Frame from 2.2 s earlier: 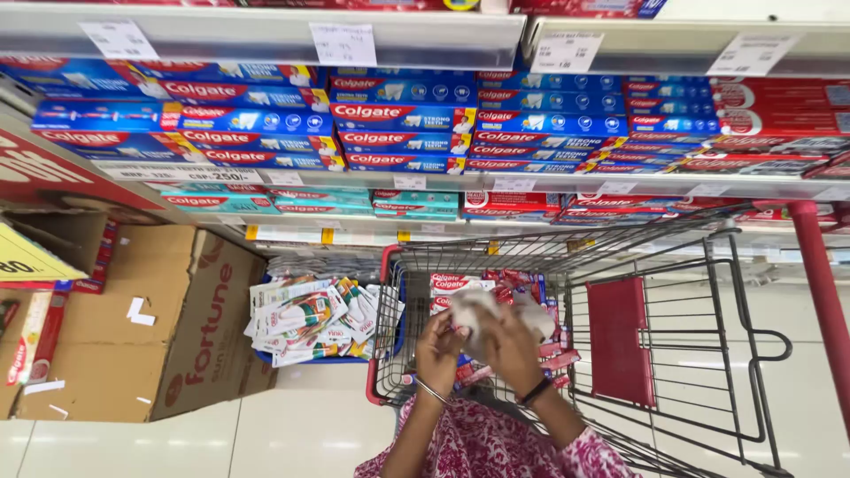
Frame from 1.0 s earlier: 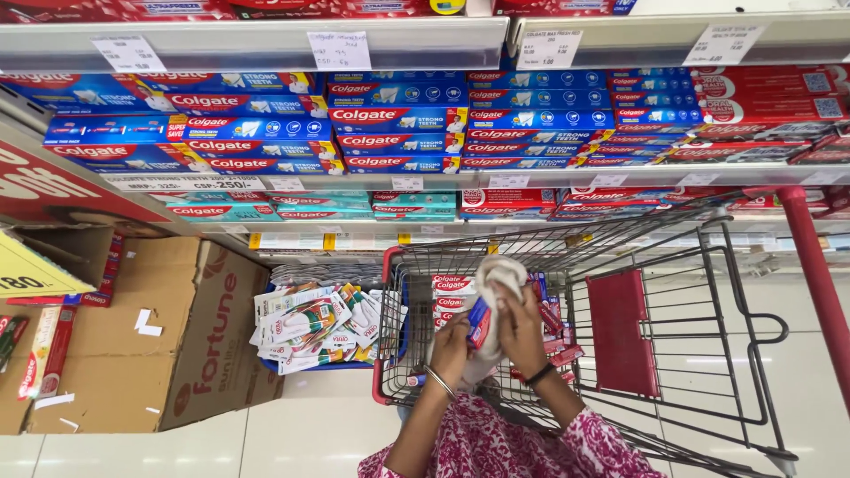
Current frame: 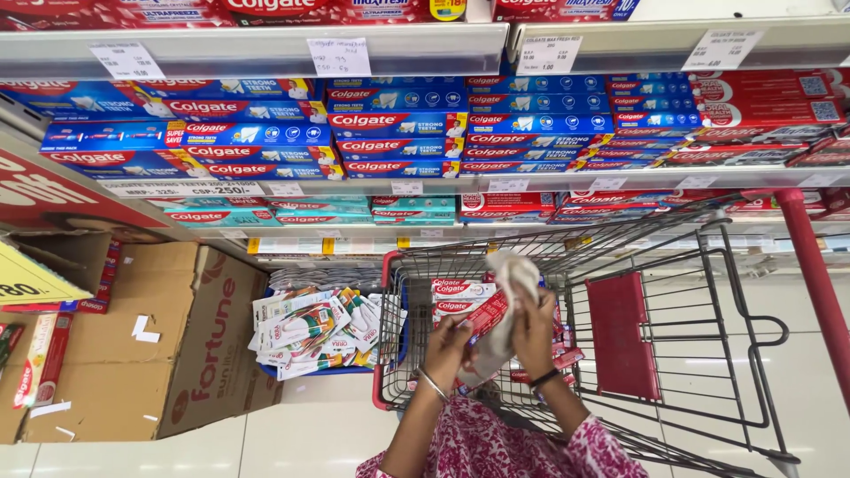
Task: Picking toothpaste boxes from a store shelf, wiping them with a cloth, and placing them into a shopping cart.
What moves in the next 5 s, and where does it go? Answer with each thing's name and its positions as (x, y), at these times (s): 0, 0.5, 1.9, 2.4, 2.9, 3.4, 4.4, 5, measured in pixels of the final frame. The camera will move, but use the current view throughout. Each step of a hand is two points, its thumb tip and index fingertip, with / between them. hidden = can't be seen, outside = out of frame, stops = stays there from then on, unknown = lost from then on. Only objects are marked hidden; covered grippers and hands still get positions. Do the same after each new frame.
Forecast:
grey wiping cloth: (507, 308) (490, 297) (494, 290) stops
small red and blue toothpaste box: (483, 316) (491, 330) (462, 306) (506, 231) outside outside outside outside
left hand: (469, 324)/(475, 322) (486, 336)/(490, 331) (459, 319)/(448, 294) (473, 248)/(461, 216) outside outside outside outside
right hand: (520, 300)/(515, 281) (501, 293)/(497, 285) (493, 299)/(488, 292) (557, 233)/(558, 213) outside outside outside outside

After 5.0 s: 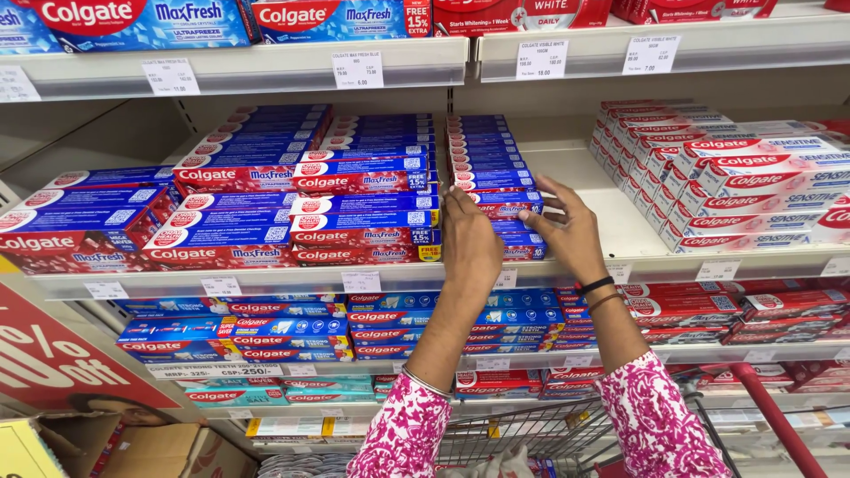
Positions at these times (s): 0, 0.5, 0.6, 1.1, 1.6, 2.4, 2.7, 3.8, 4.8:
grey wiping cloth: (499, 467) (499, 467) (499, 467) (499, 467) (499, 467) (475, 469) outside outside (465, 461)
small red and blue toothpaste box: hidden hidden hidden outside outside outside outside (455, 462) (470, 477)
left hand: (484, 228)/(452, 187) (475, 409)/(478, 402) (461, 457)/(462, 452) outside outside outside outside (449, 462)/(445, 440) outside/(462, 461)
right hand: (521, 216)/(537, 175) (532, 385)/(539, 366) (529, 432)/(531, 417) outside outside outside outside/(483, 477) outside (494, 458)/(489, 450)

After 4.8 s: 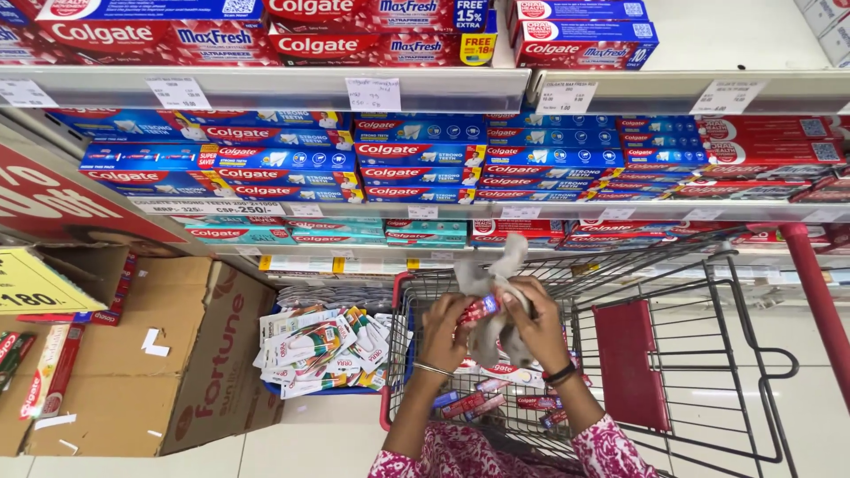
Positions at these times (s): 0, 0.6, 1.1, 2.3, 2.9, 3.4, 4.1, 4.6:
grey wiping cloth: (494, 299) (475, 298) (482, 304) (561, 355) stops
small red and blue toothpaste box: (478, 311) (441, 306) (457, 324) (524, 250) (597, 94) outside outside (575, 9)
left hand: (476, 318)/(470, 296) (443, 297)/(441, 285) (455, 317)/(454, 309) (511, 277)/(516, 246) (544, 116)/(538, 67) (566, 3)/outside (543, 19)/outside (555, 69)/outside
right hand: (505, 296)/(500, 289) (474, 339)/(477, 325) (495, 324)/(498, 307) (536, 272)/(536, 255) (645, 110)/(676, 72) outside outside (662, 20)/outside

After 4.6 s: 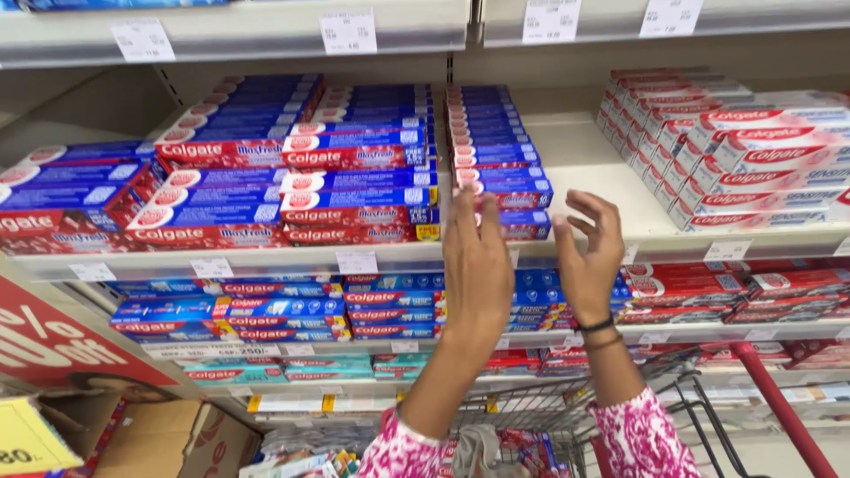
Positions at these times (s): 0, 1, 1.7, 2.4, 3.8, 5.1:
grey wiping cloth: (481, 454) (481, 454) (470, 477) (458, 475) outside outside
small red and blue toothpaste box: hidden outside outside (474, 460) (469, 456) (444, 442)
left hand: (488, 252)/(478, 197) outside outside (466, 456)/(471, 446) (464, 451)/(466, 434) (440, 449)/(444, 445)
right hand: (557, 216)/(576, 193) outside outside (477, 468)/(477, 456) (483, 442)/(479, 432) outside/(465, 474)

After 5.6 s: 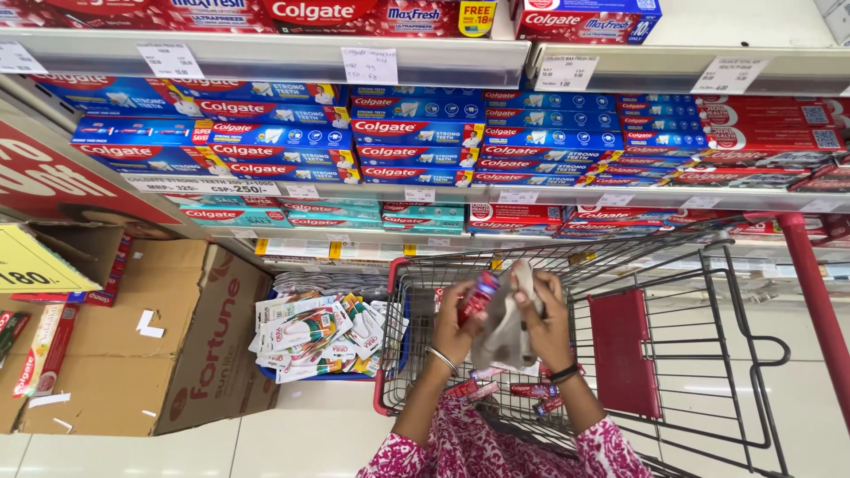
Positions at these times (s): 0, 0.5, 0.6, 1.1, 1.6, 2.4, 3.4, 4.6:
grey wiping cloth: (506, 325) (499, 330) (490, 319) (494, 296) stops
small red and blue toothpaste box: (477, 297) (475, 305) (461, 307) (468, 311) (496, 260) outside (578, 1) hidden
left hand: (483, 307)/(466, 278) (486, 319)/(469, 289) (472, 316)/(460, 291) (463, 313)/(452, 295) (482, 268)/(474, 249) (562, 20)/outside (548, 33)/outside (490, 327)/(490, 314)
right hand: (517, 295)/(518, 280) (506, 277)/(515, 268) (502, 284)/(509, 278) (499, 297)/(494, 283) (530, 270)/(535, 257) outside outside (544, 326)/(543, 319)

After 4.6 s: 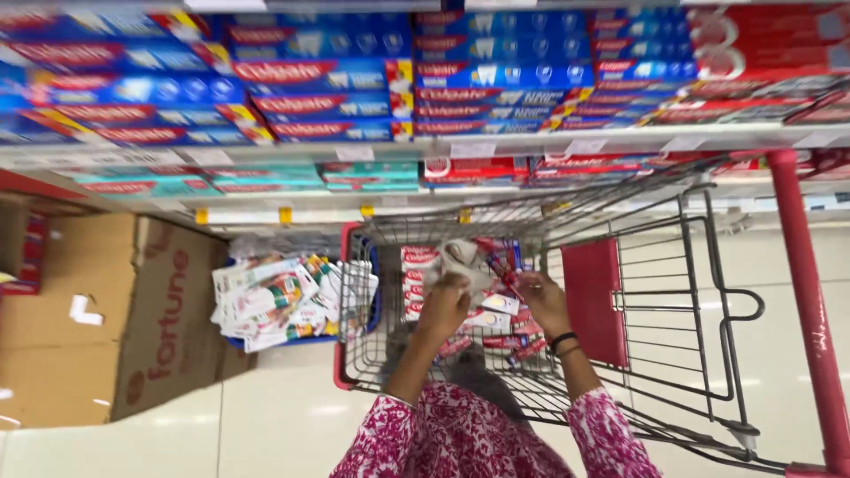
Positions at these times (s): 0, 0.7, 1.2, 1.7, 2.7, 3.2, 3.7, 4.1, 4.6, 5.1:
grey wiping cloth: (460, 266) (460, 266) (448, 251) (420, 276) (444, 300) (447, 297) (438, 315) (428, 314) (451, 301) (436, 274)
small red and blue toothpaste box: (453, 348) (450, 353) (424, 317) (427, 307) (434, 273) (439, 284) (430, 270) (417, 266) (413, 277) (409, 273)
left hand: (464, 291)/(464, 276) (446, 363)/(445, 348) (435, 315)/(431, 308) (406, 274)/(434, 247) (421, 252)/(432, 231) (438, 265)/(456, 260) (440, 257)/(433, 236) (410, 250)/(409, 238) (403, 259)/(415, 247) (419, 267)/(415, 249)
right hand: (522, 284)/(522, 276) (451, 365)/(452, 354) (464, 281)/(468, 269) (439, 284)/(445, 268) (463, 262)/(470, 242) (466, 257)/(469, 246) (461, 270)/(460, 252) (442, 303)/(442, 276) (470, 282)/(464, 264) (450, 266)/(452, 247)

